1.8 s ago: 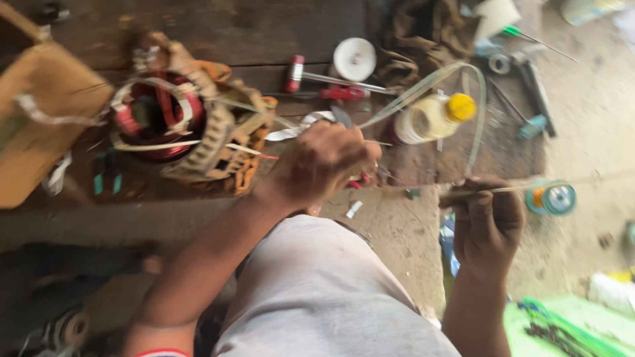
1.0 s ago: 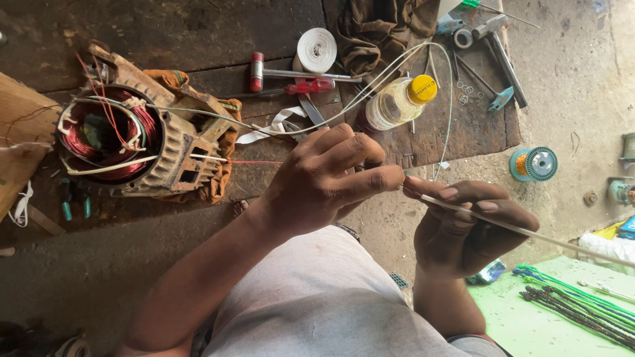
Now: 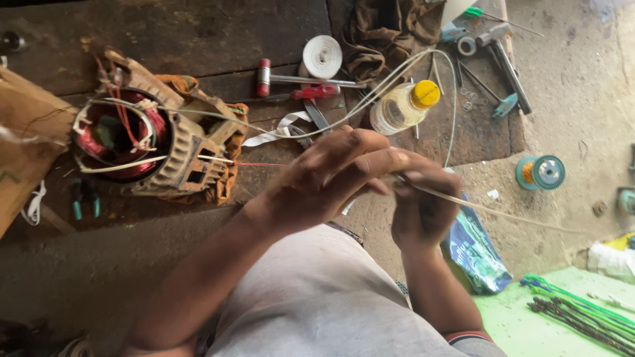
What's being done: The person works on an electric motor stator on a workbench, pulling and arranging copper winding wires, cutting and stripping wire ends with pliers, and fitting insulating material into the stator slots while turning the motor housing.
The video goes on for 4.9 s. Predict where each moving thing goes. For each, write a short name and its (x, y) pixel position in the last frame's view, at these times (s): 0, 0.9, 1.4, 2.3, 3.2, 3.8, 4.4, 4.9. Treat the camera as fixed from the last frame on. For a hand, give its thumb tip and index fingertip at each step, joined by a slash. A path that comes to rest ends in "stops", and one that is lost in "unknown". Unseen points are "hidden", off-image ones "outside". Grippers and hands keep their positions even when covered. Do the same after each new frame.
cream insulating sleeve: (491, 212) (314, 119) (258, 125) (308, 131) (192, 99) (168, 90) (163, 71) (127, 53)
left hand: (388, 183)/(397, 161) (203, 114)/(209, 102) (248, 139)/(246, 106) (234, 131)/(234, 120) (213, 210)/(203, 200) (175, 186)/(175, 178) (221, 185)/(223, 173) (217, 157)/(233, 143)
right hand: (403, 185)/(420, 177) (289, 114)/(287, 117) (307, 131)/(307, 124) (365, 167)/(356, 153) (263, 171)/(247, 162) (224, 93)/(202, 98) (200, 99)/(180, 103) (148, 130)/(144, 126)

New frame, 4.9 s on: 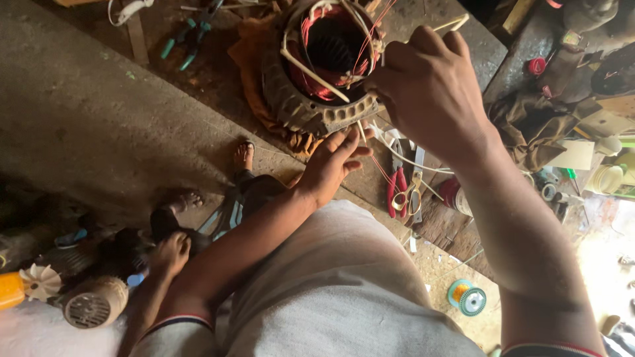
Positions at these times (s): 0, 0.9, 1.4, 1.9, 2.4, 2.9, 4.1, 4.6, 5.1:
cream insulating sleeve: (437, 29) (349, 133) (349, 134) (345, 136) (337, 137) (337, 134) stops
copper lead wires: (380, 169) (356, 187) (362, 162) (366, 175) (360, 179) (354, 183) (361, 162) stops
left hand: (351, 136)/(364, 132) (398, 179)/(391, 155) (365, 115)/(380, 92) (363, 84)/(371, 69) (348, 81)/(357, 70) (352, 82)/(362, 66) unknown
right hand: (370, 89)/(371, 84) (370, 181)/(368, 164) (380, 177)/(382, 167) (400, 199)/(390, 195) (392, 205)/(383, 199) (382, 219)/(378, 212) (592, 195)/(594, 190) (596, 191)/(601, 198) (476, 239)/(476, 227)

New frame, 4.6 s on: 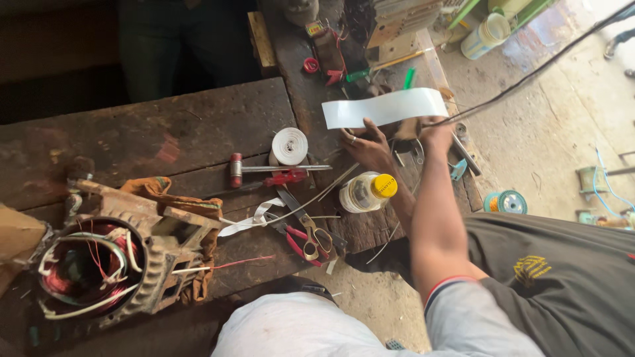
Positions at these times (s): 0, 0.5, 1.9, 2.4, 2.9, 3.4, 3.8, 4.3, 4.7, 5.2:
right hand: (423, 105)/(434, 105) (309, 292)/(307, 276) outside outside outside outside outside outside outside outside

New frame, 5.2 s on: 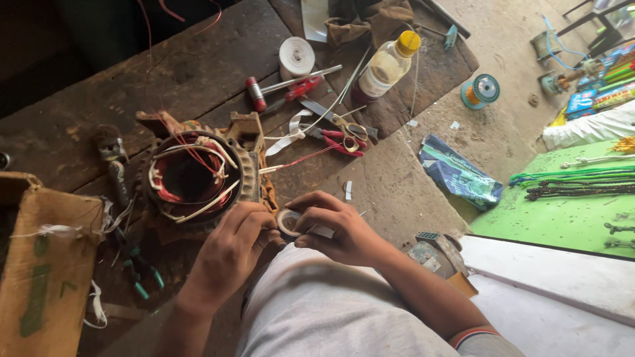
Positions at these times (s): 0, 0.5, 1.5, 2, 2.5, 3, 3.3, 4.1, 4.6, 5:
black electrical tape roll: (290, 222) (308, 219) (306, 219) (301, 230) (307, 218) (306, 217) (305, 220) (309, 228) (307, 226) (312, 228)
left hand: (274, 235)/(270, 219) (290, 229)/(280, 225) (289, 232)/(291, 220) (281, 234)/(275, 219) (285, 225)/(294, 209) (293, 219)/(281, 203) (292, 225)/(289, 212) (292, 228)/(293, 226) (295, 233)/(287, 223) (299, 237)/(295, 229)
right hand: (297, 246)/(302, 231) (308, 245)/(306, 196) (304, 243)/(300, 201) (302, 256)/(292, 214) (304, 244)/(303, 197) (306, 242)/(305, 196) (306, 245)/(304, 200) (310, 254)/(306, 208) (308, 251)/(308, 204) (311, 245)/(313, 207)

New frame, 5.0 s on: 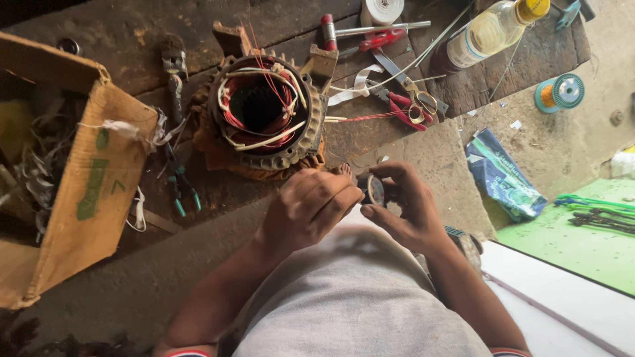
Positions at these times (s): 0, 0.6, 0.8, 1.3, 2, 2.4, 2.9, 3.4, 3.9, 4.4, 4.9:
black electrical tape roll: (372, 190) (393, 153) (376, 144) (354, 107) (360, 99) (354, 95) (355, 107) (351, 119) (353, 107) (355, 119) (357, 129)
cream insulating sleeve: (335, 119) (350, 117) (355, 117) (355, 115) hidden hidden hidden hidden hidden hidden hidden
left hand: (357, 196)/(358, 187) (341, 108)/(336, 106) (342, 112)/(343, 112) (343, 109)/(345, 89) (341, 108)/(338, 104) (337, 108)/(335, 104) (337, 105)/(337, 104) (338, 106)/(336, 105) (338, 110)/(335, 104) (339, 109)/(335, 99) (359, 114)/(350, 102)
right hand: (364, 209)/(375, 169) (370, 169)/(392, 139) (382, 151)/(376, 138) (354, 124)/(350, 114) (363, 120)/(374, 111) (349, 128)/(353, 101) (361, 130)/(361, 104) (361, 133)/(362, 108) (350, 131)/(365, 93) (344, 130)/(351, 121) (346, 138)/(344, 110)

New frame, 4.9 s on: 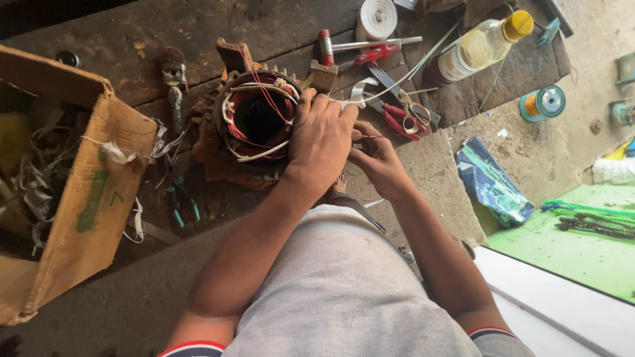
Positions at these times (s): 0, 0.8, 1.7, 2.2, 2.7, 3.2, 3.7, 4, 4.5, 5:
black electrical tape roll: (356, 142) (389, 157) (463, 89) (479, 156) (382, 175) (355, 124) (356, 129) (354, 131) (362, 106) (361, 106)
copper lead wires: hidden (368, 121) (372, 168) (377, 166) (359, 162) (363, 167) (368, 173) (371, 179) (363, 175) (369, 180)
left hand: (358, 128)/(350, 116) (358, 115)/(354, 116) (353, 113)/(344, 113) (355, 112)/(355, 104) (349, 115)/(352, 112) (344, 116)/(358, 89) (346, 123)/(352, 114) (347, 120)/(351, 114) (344, 117)/(339, 107) (344, 114)/(337, 100)
right hand: (346, 150)/(344, 124) (407, 153)/(384, 167) (484, 89)/(451, 82) (470, 178)/(468, 158) (382, 194)/(383, 177) (351, 134)/(350, 126) (351, 141)/(352, 133) (353, 147)/(354, 137) (366, 123)/(372, 108) (359, 137)/(363, 117)

